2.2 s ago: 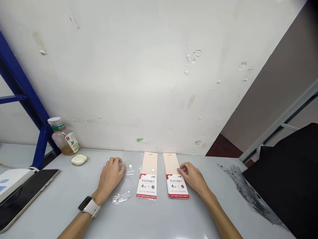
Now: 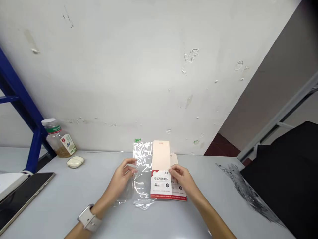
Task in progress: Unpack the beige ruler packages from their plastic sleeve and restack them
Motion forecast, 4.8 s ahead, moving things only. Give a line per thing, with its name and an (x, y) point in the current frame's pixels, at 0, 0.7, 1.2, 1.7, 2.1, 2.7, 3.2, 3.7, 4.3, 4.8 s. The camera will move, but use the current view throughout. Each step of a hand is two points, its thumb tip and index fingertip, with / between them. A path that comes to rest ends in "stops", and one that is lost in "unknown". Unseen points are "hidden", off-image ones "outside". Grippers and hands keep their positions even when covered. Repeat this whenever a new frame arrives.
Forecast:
beige ruler package with red label: (161, 170) (165, 173) (167, 176) (162, 175) stops
clear plastic sleeve: (143, 174) (125, 179) (136, 179) (140, 180) stops
left hand: (136, 169)/(136, 161) (123, 166)/(120, 163) (131, 168)/(129, 164) (133, 167)/(133, 163) (139, 180)/(140, 163) stops

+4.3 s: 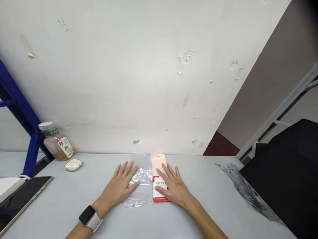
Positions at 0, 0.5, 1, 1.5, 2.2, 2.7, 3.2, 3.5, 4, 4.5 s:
beige ruler package with red label: (160, 177) (160, 177) (160, 177) (159, 178) (164, 184) (161, 190) (157, 188) (151, 185) (142, 181) (141, 179)
left hand: (138, 183)/(139, 166) (138, 183)/(139, 166) (138, 183)/(139, 166) (138, 183)/(139, 166) (138, 178)/(139, 179) (140, 179)/(142, 185) (145, 186)/(148, 189) (144, 188)/(145, 189) (144, 186)/(145, 186) (137, 177)/(141, 180)

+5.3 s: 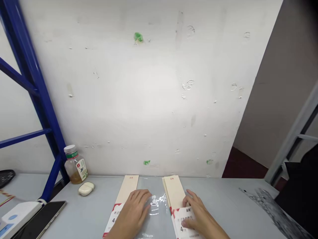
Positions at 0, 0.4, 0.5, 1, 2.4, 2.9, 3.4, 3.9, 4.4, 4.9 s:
beige ruler package with red label: (178, 206) (185, 209) (183, 207) (179, 221) (158, 226) (160, 218) (161, 217) (127, 201) (124, 205) (124, 205)
clear plastic sleeve: (153, 206) (152, 210) (151, 212) (152, 217) (155, 225) (158, 219) (159, 218) (126, 203) (124, 207) (124, 207)
clear plastic sleeve: hidden hidden hidden hidden hidden hidden hidden (152, 209) (152, 209) (152, 217)
left hand: (147, 205)/(153, 198) (153, 210)/(159, 210) (154, 210)/(159, 206) (153, 203)/(156, 206) (160, 212)/(163, 218) (150, 198)/(150, 193) (151, 197)/(148, 192) (118, 188)/(124, 183) (151, 204)/(156, 198) (155, 203)/(156, 205)
right hand: (189, 224)/(185, 212) (186, 207)/(185, 194) (186, 203)/(186, 185) (182, 214)/(180, 199) (162, 222)/(160, 204) (164, 215)/(162, 198) (166, 216)/(161, 198) (184, 228)/(181, 203) (188, 220)/(187, 207) (188, 204)/(187, 194)

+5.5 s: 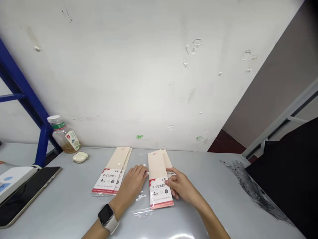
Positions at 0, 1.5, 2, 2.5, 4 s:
beige ruler package with red label: (159, 179) (147, 181) (128, 168) (113, 172) (112, 171)
beige ruler package with teal label: (168, 163) (168, 163) (168, 163) (165, 177) (156, 190)
clear plastic sleeve: (143, 185) (146, 184) (130, 170) (113, 174) (112, 173)
clear plastic sleeve: hidden hidden hidden (139, 177) (140, 192)
left hand: (147, 173)/(148, 175) (151, 174)/(154, 174) (128, 160)/(133, 160) (111, 166)/(120, 163) (149, 179)/(150, 184)
right hand: (164, 181)/(164, 172) (149, 185)/(152, 178) (160, 179)/(158, 173) (172, 194)/(169, 177) (162, 183)/(163, 172)

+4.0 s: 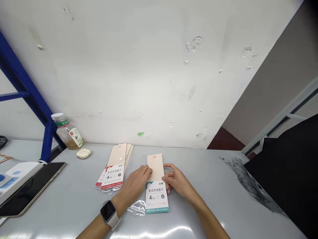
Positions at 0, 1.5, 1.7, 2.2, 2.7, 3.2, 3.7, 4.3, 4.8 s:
beige ruler package with red label: (115, 167) (115, 167) (115, 167) (115, 165) (138, 169) hidden hidden hidden hidden
beige ruler package with teal label: (156, 183) (146, 182) (145, 181) (154, 176) (162, 166) (153, 168) (160, 168) stops
clear plastic sleeve: (115, 169) (115, 169) (115, 169) (115, 167) (137, 171) hidden hidden hidden hidden
clear plastic sleeve: (142, 186) (146, 184) (145, 184) (155, 178) (162, 168) (153, 170) (160, 170) stops
left hand: (149, 174)/(151, 178) (148, 175)/(152, 178) (148, 176)/(152, 178) (122, 158)/(116, 155) (139, 166)/(138, 160) (150, 172)/(148, 159) (162, 177)/(156, 161) (159, 173)/(159, 157) (145, 171)/(147, 155)
right hand: (162, 177)/(163, 167) (151, 178)/(152, 163) (149, 179)/(151, 163) (159, 176)/(157, 165) (167, 167)/(167, 157) (161, 166)/(159, 161) (167, 162)/(169, 155) (171, 158)/(170, 150) (176, 166)/(175, 152)

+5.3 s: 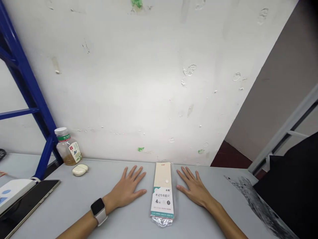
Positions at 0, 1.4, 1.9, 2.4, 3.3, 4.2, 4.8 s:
beige ruler package with teal label: (162, 189) (162, 189) (162, 189) (162, 189) (158, 188) (189, 191) (185, 193)
clear plastic sleeve: (163, 192) (163, 192) (163, 192) (163, 192) (159, 189) (137, 192) (137, 194)
left hand: (145, 192)/(148, 173) (145, 191)/(148, 172) (146, 190)/(148, 173) (147, 191)/(148, 175) (153, 181)/(150, 183) (148, 188)/(150, 181) (146, 184)/(147, 176)

